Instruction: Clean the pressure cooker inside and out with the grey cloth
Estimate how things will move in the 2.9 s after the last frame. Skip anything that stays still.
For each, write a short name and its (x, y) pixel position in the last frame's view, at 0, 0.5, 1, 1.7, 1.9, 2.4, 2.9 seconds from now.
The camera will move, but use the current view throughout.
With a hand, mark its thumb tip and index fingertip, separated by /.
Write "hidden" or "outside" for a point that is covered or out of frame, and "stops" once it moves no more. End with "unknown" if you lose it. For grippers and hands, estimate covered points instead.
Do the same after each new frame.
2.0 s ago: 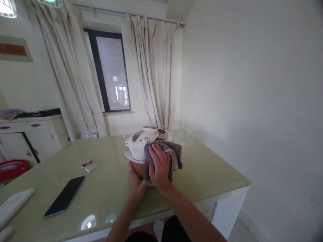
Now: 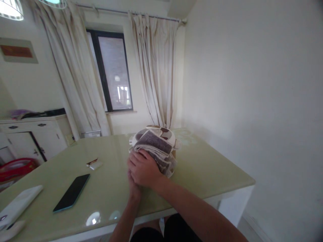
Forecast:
white and brown pressure cooker: hidden (153, 152) (153, 154) (145, 158) stops
grey cloth: (154, 151) (170, 169) (170, 166) (171, 161) (166, 142) (163, 138) (167, 149)
right hand: (129, 169)/(126, 163) (164, 188)/(152, 192) (175, 161)/(173, 153) (172, 150)/(169, 144) (166, 134)/(162, 131) (157, 129)/(154, 129) (162, 141)/(156, 135)

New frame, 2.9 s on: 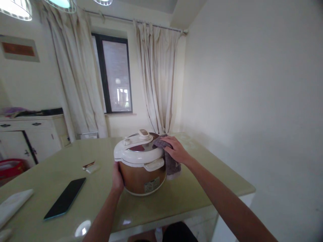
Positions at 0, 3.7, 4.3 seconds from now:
grey cloth: (169, 154) (164, 166) (165, 170)
left hand: (117, 160)/(125, 156) (120, 167)/(125, 161) (120, 167)/(125, 161)
right hand: (164, 145)/(158, 139) (163, 166)/(158, 161) (163, 160)/(160, 160)

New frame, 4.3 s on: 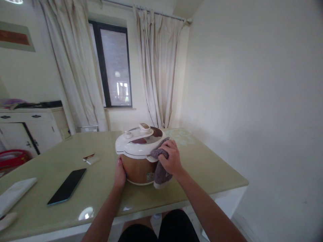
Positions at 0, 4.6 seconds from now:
grey cloth: (162, 163) (157, 175)
right hand: (161, 154)/(158, 153) (147, 184)/(147, 168)

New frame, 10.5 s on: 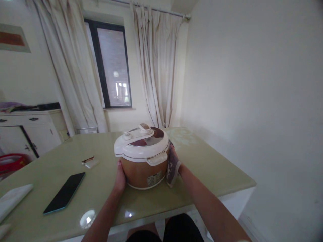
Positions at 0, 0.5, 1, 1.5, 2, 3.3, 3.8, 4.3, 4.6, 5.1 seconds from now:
grey cloth: (172, 165) (168, 149) (159, 177) (121, 165) (131, 178) hidden (170, 154) (139, 149) (148, 151) (162, 159)
left hand: (119, 160)/(125, 155) (118, 162)/(124, 163) (116, 162)/(124, 159) (121, 167)/(123, 161) (111, 163)/(119, 159) (118, 162)/(125, 158) (117, 163)/(124, 158) unknown
right hand: (168, 140)/(161, 141) (165, 137)/(164, 133) (163, 163)/(166, 158) (104, 171)/(99, 163) (114, 190)/(106, 192) unknown

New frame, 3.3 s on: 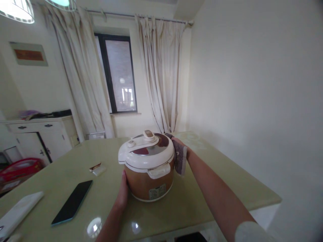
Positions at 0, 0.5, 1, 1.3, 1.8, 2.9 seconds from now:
grey cloth: hidden (179, 163) (146, 158) (155, 161) (170, 169) (167, 157)

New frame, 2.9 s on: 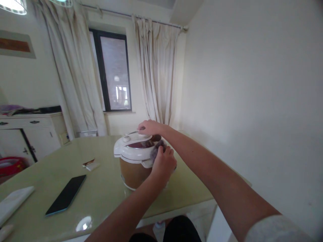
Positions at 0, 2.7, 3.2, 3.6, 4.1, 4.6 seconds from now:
white and brown pressure cooker: (142, 159) (145, 160) (156, 157) (158, 159) (160, 160) (162, 157)
grey cloth: (159, 151) (116, 171) (124, 169) (131, 168) (159, 169) (170, 169)
left hand: (171, 159)/(170, 159) (119, 170)/(117, 164) unknown
right hand: (139, 132)/(138, 133) (139, 132)/(141, 131) (149, 131)/(150, 128) (147, 131)/(153, 130) (151, 131)/(155, 132) (152, 131)/(155, 131)

